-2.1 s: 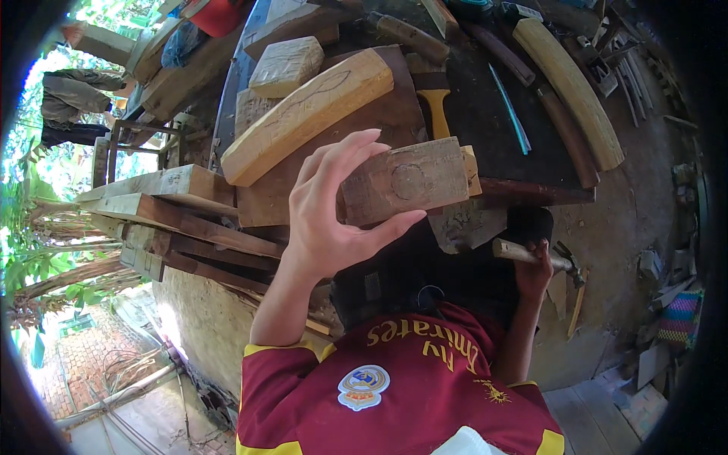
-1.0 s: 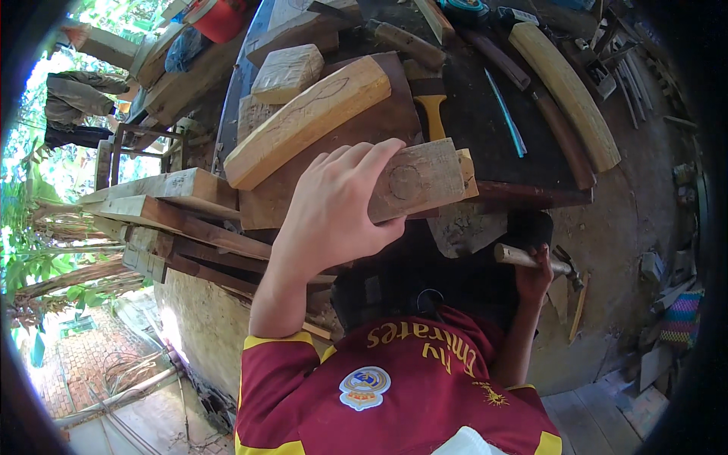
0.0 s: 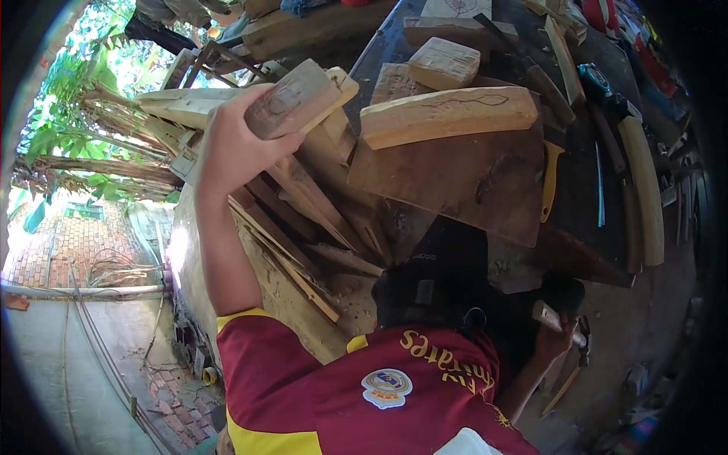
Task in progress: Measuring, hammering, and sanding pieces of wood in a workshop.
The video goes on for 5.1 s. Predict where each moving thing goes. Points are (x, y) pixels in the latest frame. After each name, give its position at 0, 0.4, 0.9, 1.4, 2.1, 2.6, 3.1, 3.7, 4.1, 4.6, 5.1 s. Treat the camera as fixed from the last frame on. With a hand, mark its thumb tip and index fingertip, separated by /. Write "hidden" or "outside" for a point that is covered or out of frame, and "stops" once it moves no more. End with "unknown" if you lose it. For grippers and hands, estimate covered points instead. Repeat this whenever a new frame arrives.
claw hammer with wooden handle: (563, 325) (552, 342) (573, 332) (522, 165) (388, 45) (401, 33) (452, 2) (368, 72) (375, 75) (374, 61) (410, 56)
left hand: (297, 137)/(274, 91) (305, 126)/(272, 84) (302, 126)/(261, 78) (309, 117)/(282, 88) (308, 115)/(272, 82) (311, 118)/(279, 88) stops
right hand: (572, 327)/(573, 317) (550, 352)/(554, 342) (553, 326)/(545, 311) (480, 215)/(503, 199) (386, 72)/(341, 6) (384, 53)/outside outside (377, 72)/(357, 20) (391, 77)/(370, 2) (379, 85)/(335, 28) (396, 92)/(371, 22)

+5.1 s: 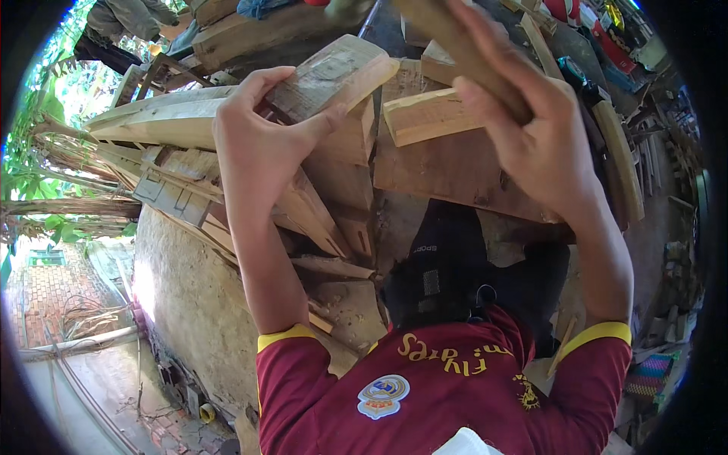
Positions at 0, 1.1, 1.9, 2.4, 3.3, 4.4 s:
short two-layer wood block: (330, 82) (421, 152) (543, 231) (546, 246) (578, 269) (636, 145)
claw hammer with wooden handle: (469, 51) (536, 179) (544, 166) stops
left hand: (337, 108)/(291, 76) (387, 168)/(434, 162) (531, 257)/(528, 199) (543, 265)/(544, 212) (558, 328)/(556, 234) (429, 172)/(411, 143)
right hand: (468, 85)/(454, 14) (544, 203)/(526, 178) (556, 253)/(584, 217) (553, 255)/(582, 234) (614, 315)/(584, 249) (631, 178)/(648, 155)

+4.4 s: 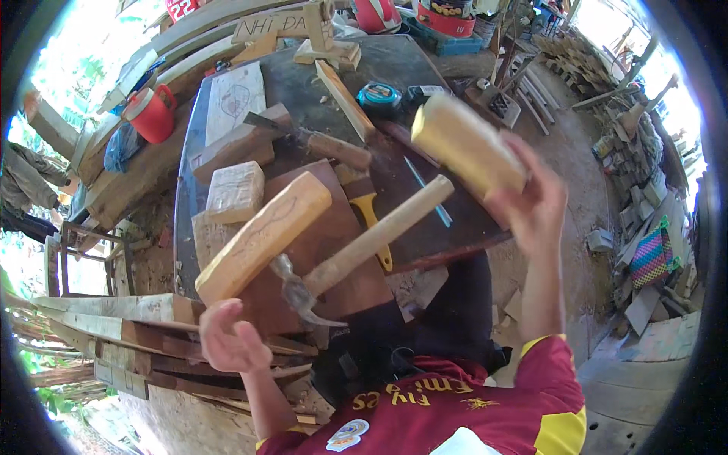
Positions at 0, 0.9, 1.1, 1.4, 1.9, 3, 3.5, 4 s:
short two-layer wood block: (469, 146) (403, 63) stops
claw hammer with wooden handle: (366, 245) (366, 245) (366, 245) (366, 245) (373, 254) (442, 235) (453, 230) (450, 227)
long yellow wood block with drawn outline: (264, 237) (264, 237) (264, 237) (264, 237) (272, 231) (312, 272) (301, 257) (301, 257)
left hand: (240, 332)/(226, 305) (287, 322)/(274, 314) (276, 316)/(266, 308) (246, 283)/(223, 268) (258, 273)/(231, 236) (300, 293)/(261, 259) (279, 280)/(255, 274) (283, 302)/(263, 286)
right hand: (480, 187)/(498, 137) (421, 148)/(421, 108) (409, 267)/(412, 227) (383, 283)/(384, 244) (413, 245)/(401, 218) (459, 263)/(475, 236) (462, 255)/(477, 223) (449, 238)/(463, 201)

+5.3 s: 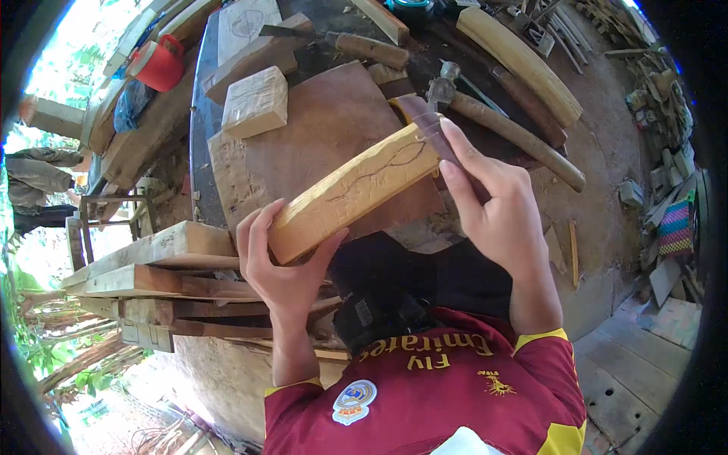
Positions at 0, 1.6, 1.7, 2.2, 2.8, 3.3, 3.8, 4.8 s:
long yellow wood block with drawn outline: (355, 189) (348, 170) (349, 169) (351, 165) (347, 170) (347, 163) (348, 164) (353, 165)
dark brown sandpaper roll: (441, 142) (335, 235) (392, 72) (330, 237) (352, 161) (362, 235) (366, 198) (382, 94)
left hand: (338, 232)/(286, 202) (355, 223)/(270, 225) (355, 221)/(275, 225) (357, 219)/(276, 225) (356, 216)/(283, 221) (356, 223)/(278, 222) (355, 218)/(278, 217) (349, 250)/(304, 230)
right hand: (451, 167)/(446, 127) (394, 164)/(367, 141) (403, 124)/(386, 109) (383, 221)/(350, 193) (389, 172)/(365, 131) (402, 253)/(349, 176) (388, 217)/(357, 139) (399, 135)/(368, 103)

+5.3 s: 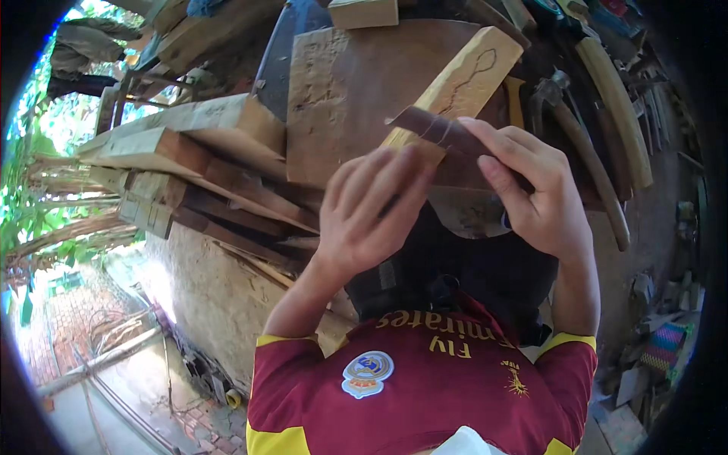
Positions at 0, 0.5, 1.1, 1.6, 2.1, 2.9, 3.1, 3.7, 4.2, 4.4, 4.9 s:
long yellow wood block with drawn outline: (450, 100) (439, 108) (441, 116) (450, 115) (447, 107) (432, 91) (424, 91) (411, 81) (410, 83) (418, 85) (416, 81)
dark brown sandpaper roll: (455, 139) (521, 88) (462, 74) (438, 134) (506, 55) (484, 38) (447, 81) (435, 55) (411, 78) (437, 29) (393, 124)
left hand: (407, 191)/(422, 165) (411, 196)/(380, 147) (425, 183)/(394, 141) (424, 183)/(393, 138) (422, 177)/(393, 137) (416, 172)/(375, 142) (411, 173)/(372, 148) (399, 162)/(355, 146) (396, 160)/(353, 143) (401, 161)/(359, 143) (400, 165)/(354, 148)
right hand: (486, 164)/(467, 122) (531, 127)/(526, 80) (479, 99)/(462, 63) (484, 159)/(457, 115) (524, 98)/(500, 53) (504, 66)/(492, 45) (474, 109)/(452, 85) (484, 78)/(450, 60) (450, 105)/(427, 71) (465, 75)/(445, 49) (443, 132)/(430, 125)

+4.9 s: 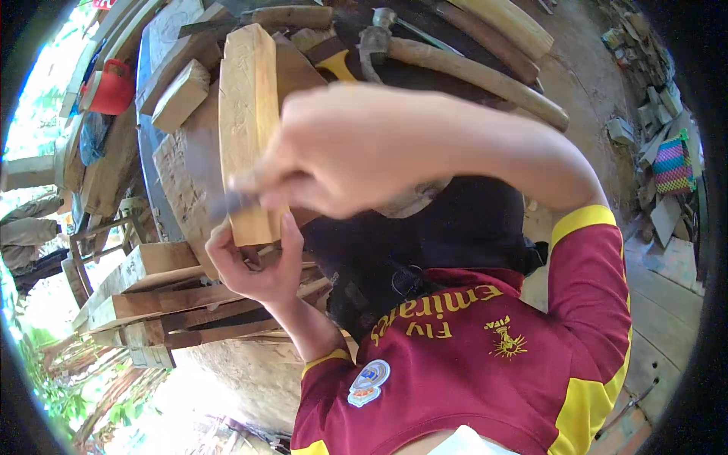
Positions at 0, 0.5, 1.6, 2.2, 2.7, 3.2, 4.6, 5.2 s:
long yellow wood block with drawn outline: (250, 131) (253, 135) (254, 146) (254, 155) (261, 147) (267, 148) (289, 150) (289, 150)
dark brown sandpaper roll: (237, 199) (234, 87) (263, 143) (259, 208) (256, 188) (272, 78) (325, 118) (375, 116)
left hand: (286, 211)/(237, 227) (291, 211)/(244, 219) (234, 246)/(235, 226) (299, 214)/(230, 220) (293, 207)/(236, 212) (296, 208)/(242, 205) unknown
right hand: (281, 172)/(271, 171) (275, 90)/(243, 85) (306, 156)/(261, 131) (307, 206)/(245, 194) (300, 161)/(244, 169) (310, 99)/(274, 63) (360, 129)/(321, 96) (399, 141)/(369, 101)

